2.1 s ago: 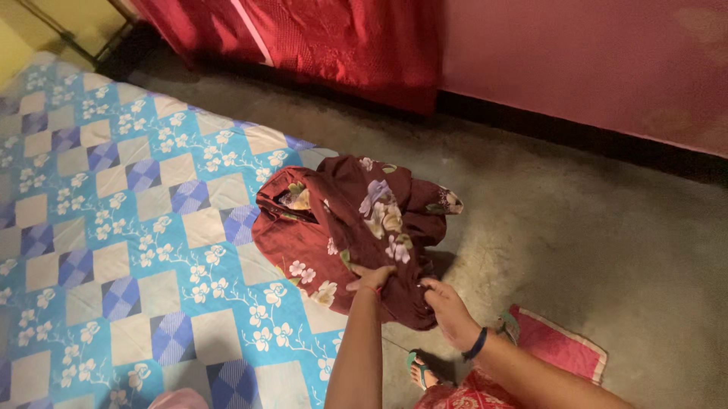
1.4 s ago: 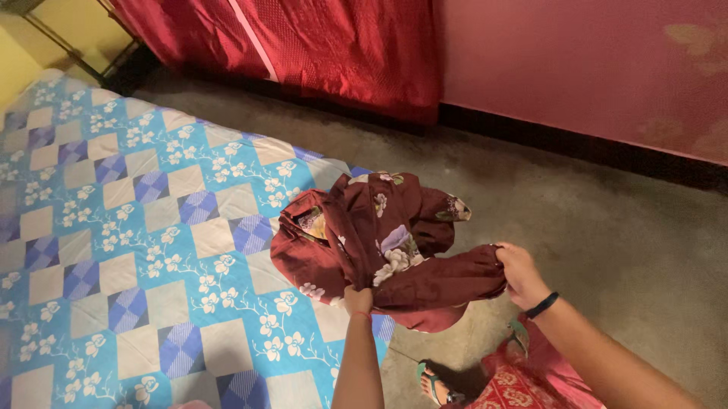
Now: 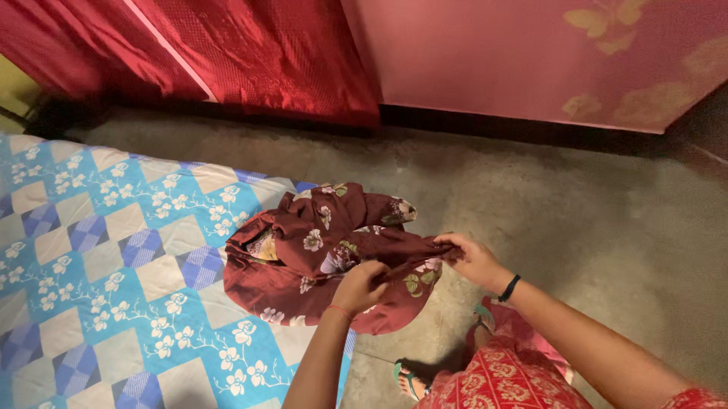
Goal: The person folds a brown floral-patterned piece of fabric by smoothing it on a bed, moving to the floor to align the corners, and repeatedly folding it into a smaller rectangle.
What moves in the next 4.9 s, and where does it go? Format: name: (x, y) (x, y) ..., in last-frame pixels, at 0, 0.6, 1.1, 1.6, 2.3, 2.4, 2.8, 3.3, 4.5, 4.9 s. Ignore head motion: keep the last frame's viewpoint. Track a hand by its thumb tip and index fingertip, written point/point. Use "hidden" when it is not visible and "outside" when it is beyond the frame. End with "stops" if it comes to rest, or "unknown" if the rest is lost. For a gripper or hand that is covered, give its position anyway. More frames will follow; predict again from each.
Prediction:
brown floral fabric: (336, 259) (329, 256) (314, 262) (314, 264) (269, 233) (249, 233) (93, 218) (87, 332) (193, 360) (227, 348)
left hand: (385, 285)/(386, 273) (398, 300)/(397, 273) (322, 320)/(324, 301) (279, 272)/(303, 258) (234, 231)/(237, 213) (216, 237)/(216, 223) (171, 252)/(166, 252) (194, 303)/(154, 302) (142, 400)/(139, 396) (277, 355)/(257, 368)
right hand: (448, 263)/(435, 243) (453, 265)/(445, 269) (412, 260)/(410, 249) (364, 267)/(358, 257) (123, 147)/(108, 144) (93, 161)/(68, 147) outside (110, 174)/(96, 175) (307, 239)/(292, 240) (337, 296)/(329, 320)

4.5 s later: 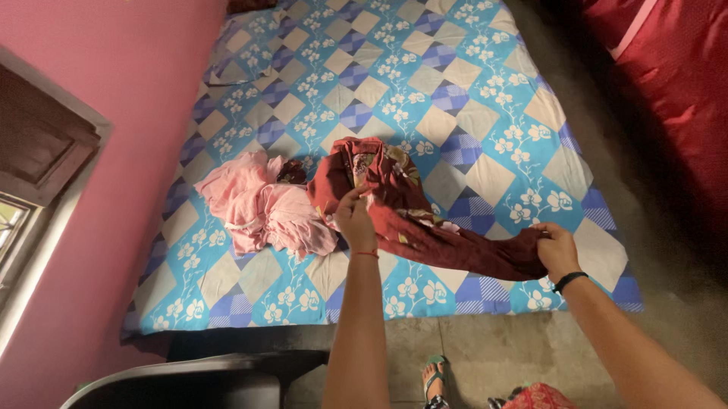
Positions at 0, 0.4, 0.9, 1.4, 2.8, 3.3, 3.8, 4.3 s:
brown floral fabric: (398, 214) (421, 235) (460, 276) (505, 290) (483, 280) (485, 282) (487, 287) (495, 290)
left hand: (366, 201)/(366, 197) (420, 267)/(402, 256) (472, 373)/(470, 367) (554, 318)/(551, 292) (630, 333)/(632, 314) (631, 313)/(632, 307) (642, 316)/(639, 310) (654, 331)/(656, 322)
right hand: (535, 244)/(525, 230) (528, 314)/(506, 317) (557, 242)/(542, 230) (644, 312)/(627, 324) (660, 329)/(646, 315) (667, 329)/(653, 311) (669, 331)/(665, 323) (659, 333)/(654, 324)

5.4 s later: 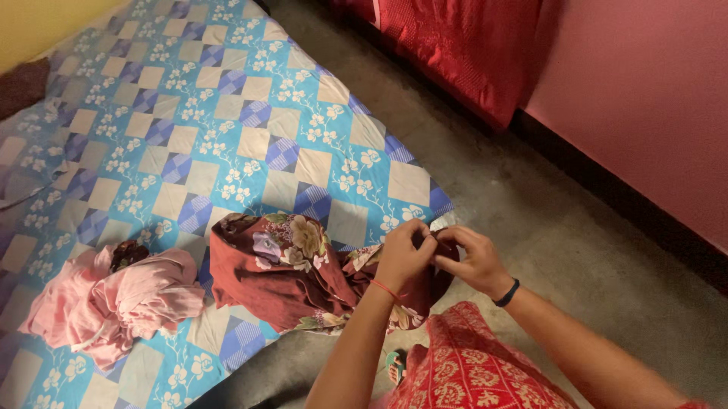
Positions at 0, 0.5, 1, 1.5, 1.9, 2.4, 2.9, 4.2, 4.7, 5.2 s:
brown floral fabric: (318, 275) (304, 265) (295, 263) (295, 265) (299, 266) (302, 270) (310, 268) (331, 272) stops
left hand: (431, 236)/(425, 234) (426, 297)/(419, 289) (408, 277)/(412, 268) (432, 294)/(431, 285) (394, 280)/(389, 280) (400, 301)/(395, 297) (402, 304)/(403, 292) (447, 308)/(446, 299) (434, 280)/(431, 267) (389, 288)/(389, 284)
right hand: (437, 258)/(440, 237) (448, 263)/(444, 255) (450, 262)/(446, 254) (448, 263)/(444, 255) (466, 254)/(462, 245) (468, 248)/(461, 241) (470, 244)/(465, 238) (475, 228)/(471, 221) (455, 218)/(450, 212) (469, 207)/(465, 201)

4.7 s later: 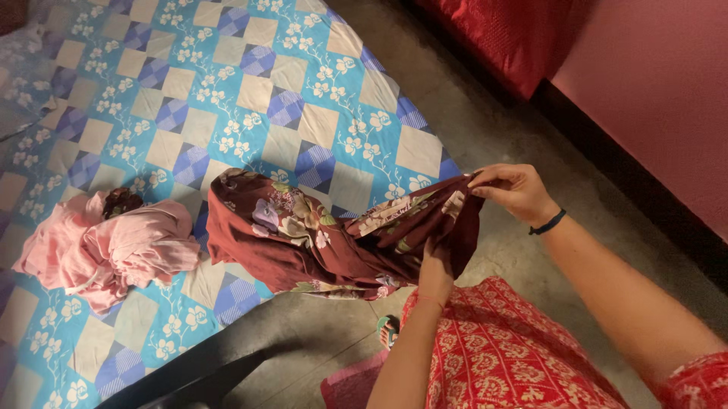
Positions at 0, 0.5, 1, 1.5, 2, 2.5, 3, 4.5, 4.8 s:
brown floral fabric: (339, 236) (345, 238) (353, 244) (340, 235) (329, 233) (326, 232) (321, 230) (346, 232) (341, 230)
left hand: (446, 253)/(444, 240) (402, 260)/(402, 255) (423, 283)/(417, 283) (400, 257)/(397, 243) (408, 234)/(409, 232) (387, 245)/(388, 238) (385, 257)/(383, 251) (353, 199)/(350, 196) (346, 204)/(340, 205)
right hand: (479, 193)/(474, 186) (494, 182)/(490, 175) (501, 178)/(496, 170) (500, 179)/(495, 173) (492, 208)/(487, 198) (496, 193)/(491, 183) (487, 190)/(482, 179) (506, 175)/(504, 167) (472, 163)/(474, 139)

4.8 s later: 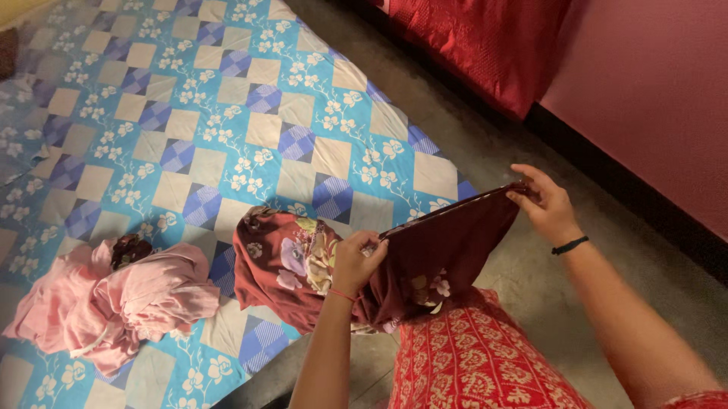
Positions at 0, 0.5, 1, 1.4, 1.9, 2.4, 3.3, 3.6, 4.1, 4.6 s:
brown floral fabric: (381, 270) (367, 279) (362, 279) (337, 273) (365, 280) (385, 222) (357, 243) (364, 252) (373, 254) (388, 268)
left hand: (386, 244)/(378, 245) (373, 258)/(367, 260) (378, 257)/(377, 251) (399, 252)/(399, 245) (372, 268)/(351, 260) (278, 195)/(286, 180) (424, 252)/(421, 228) (429, 280)/(423, 264) (419, 293)/(420, 283) (395, 303)/(402, 293)
right hand: (511, 196)/(512, 173) (483, 208)/(480, 202) (477, 204)/(477, 198) (409, 255)/(407, 240) (465, 286)/(468, 280) (492, 200)/(494, 194) (479, 244)/(471, 230) (491, 248)/(500, 242) (504, 249)/(498, 237) (512, 261)/(516, 253)

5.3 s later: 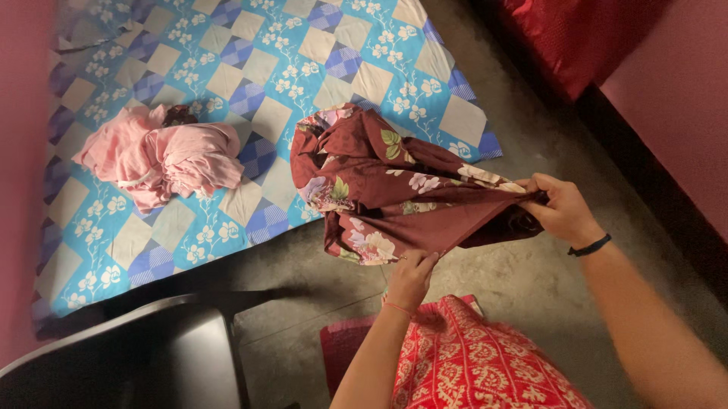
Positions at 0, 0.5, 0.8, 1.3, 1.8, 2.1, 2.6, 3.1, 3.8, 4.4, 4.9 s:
brown floral fabric: (396, 191) (397, 195) (394, 188) (400, 187) (404, 182) (425, 179) (401, 177) (397, 180) (392, 175) stops
left hand: (435, 264)/(438, 255) (429, 251)/(433, 243) (428, 225)/(435, 209) (435, 221)/(441, 204) (403, 203)/(404, 198) (343, 138)/(345, 133) (370, 204)/(371, 196) (399, 185)/(407, 182) (441, 190)/(453, 191) (431, 197)/(439, 194) (436, 193)/(428, 190)
right hand: (521, 202)/(528, 201) (531, 202)/(537, 202) (534, 206)/(539, 206) (536, 202)/(542, 204) (531, 190)/(536, 186) (503, 157)/(505, 146) (504, 191)/(516, 188) (526, 223)/(528, 210) (543, 237)/(550, 228) (551, 242)/(558, 229) (556, 236)/(560, 222)

